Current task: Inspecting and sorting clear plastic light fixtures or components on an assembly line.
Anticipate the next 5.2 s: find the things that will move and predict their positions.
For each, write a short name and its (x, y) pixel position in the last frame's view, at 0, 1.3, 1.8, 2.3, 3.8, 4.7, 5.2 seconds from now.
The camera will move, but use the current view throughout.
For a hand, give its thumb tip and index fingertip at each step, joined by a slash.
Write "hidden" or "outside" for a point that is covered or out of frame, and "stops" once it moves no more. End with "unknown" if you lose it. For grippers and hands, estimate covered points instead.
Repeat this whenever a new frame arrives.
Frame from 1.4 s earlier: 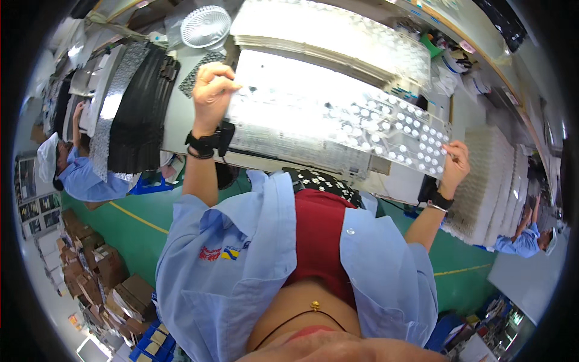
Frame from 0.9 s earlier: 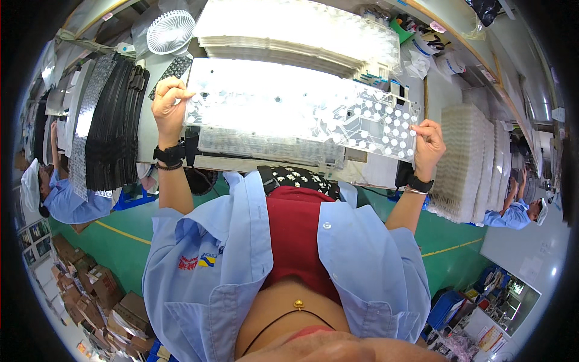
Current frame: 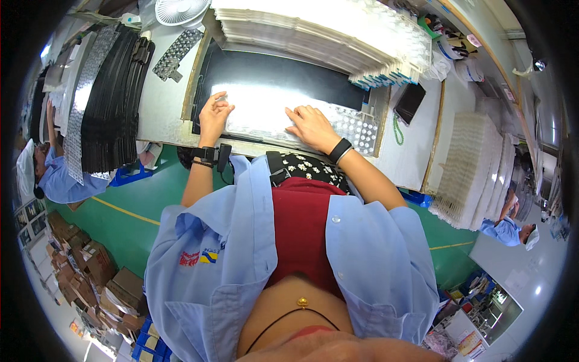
right hand: (289, 130)/(287, 111) (315, 100)/(317, 98) (295, 113)/(294, 112) (298, 106)/(298, 103) (330, 124)/(327, 111) (358, 116)/(357, 109) (293, 113)/(292, 97)

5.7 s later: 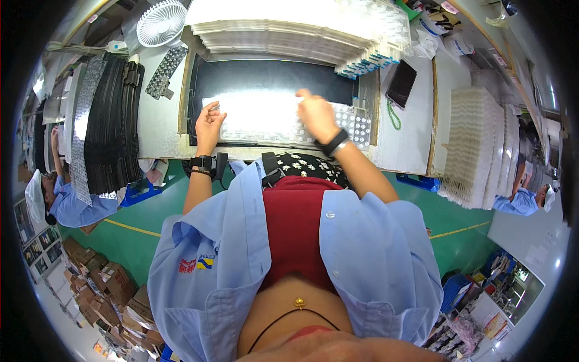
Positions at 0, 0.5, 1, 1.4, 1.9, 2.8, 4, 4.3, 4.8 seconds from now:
clear keyboard membrane sheet with white dots: (285, 120) (290, 119) (288, 121) (298, 105) (293, 113) (289, 115) (313, 97) (330, 98) (328, 94)
left hand: (225, 116)/(218, 103) (228, 117)/(217, 96) (230, 118)/(226, 115) (215, 109)/(212, 92) (221, 114)/(216, 94) (213, 111)/(214, 107) (212, 99)/(212, 101) (213, 94)/(214, 88) (218, 95)/(218, 96)
right hand: (303, 106)/(301, 95) (361, 125)/(374, 117) (364, 130)/(375, 125) (379, 125)/(385, 99) (369, 125)/(366, 114) (366, 119)/(371, 104) (429, 116)/(426, 111) (440, 121)/(440, 117) (438, 120)/(436, 114)

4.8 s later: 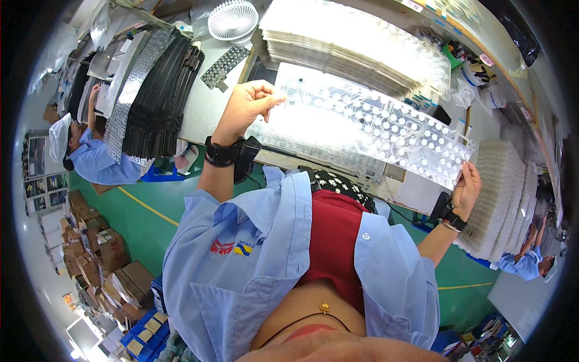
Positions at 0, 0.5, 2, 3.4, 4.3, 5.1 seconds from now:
clear keyboard membrane sheet with white dots: (373, 125) (360, 124) (373, 37) (366, 40) stops
clear keyboard membrane sheet with white dots: (317, 149) (317, 149) (317, 149) (329, 140) (322, 136) (313, 126)
left hand: (280, 98)/(279, 100) (262, 94)/(263, 100) outside/(274, 6) (277, 127)/(273, 109) (237, 96)/(235, 97) (226, 88)/(229, 79)
right hand: (465, 167)/(464, 162) (460, 164)/(459, 153) (457, 79)/(455, 74) (321, 146)/(328, 127) (395, 166)/(398, 154) (439, 160)/(442, 146)

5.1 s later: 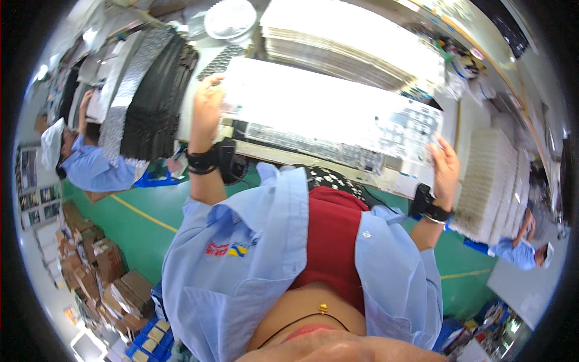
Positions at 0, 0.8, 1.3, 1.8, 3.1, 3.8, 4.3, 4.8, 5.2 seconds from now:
clear keyboard membrane sheet with white dots: (333, 110) (355, 122) (354, 114) (349, 116) (355, 71) (365, 38) (366, 39) (360, 34) (360, 34)
left hand: (225, 86)/(227, 78) (266, 89)/(262, 89) (253, 81)/(251, 79) (235, 83)/(233, 83) (233, 50)/(236, 49) (273, 8)/(270, 5) (280, 6)/outside (275, 10)/(265, 2) (270, 8)/(257, 0)
right hand: (434, 148)/(435, 134) (450, 163)/(453, 162) (448, 160)/(451, 157) (439, 150)/(441, 147) (442, 123)/(444, 119) (436, 81)/(441, 73) (436, 82)/(440, 72) (430, 72)/(437, 65) (435, 70)/(439, 65)

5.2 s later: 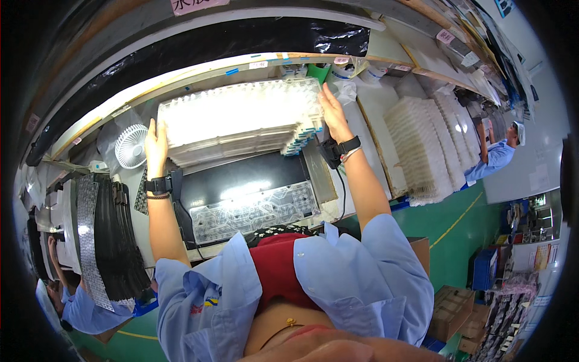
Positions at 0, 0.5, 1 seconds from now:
left hand: (161, 122)/(149, 118) (165, 118)/(166, 114) (165, 237)/(158, 234)

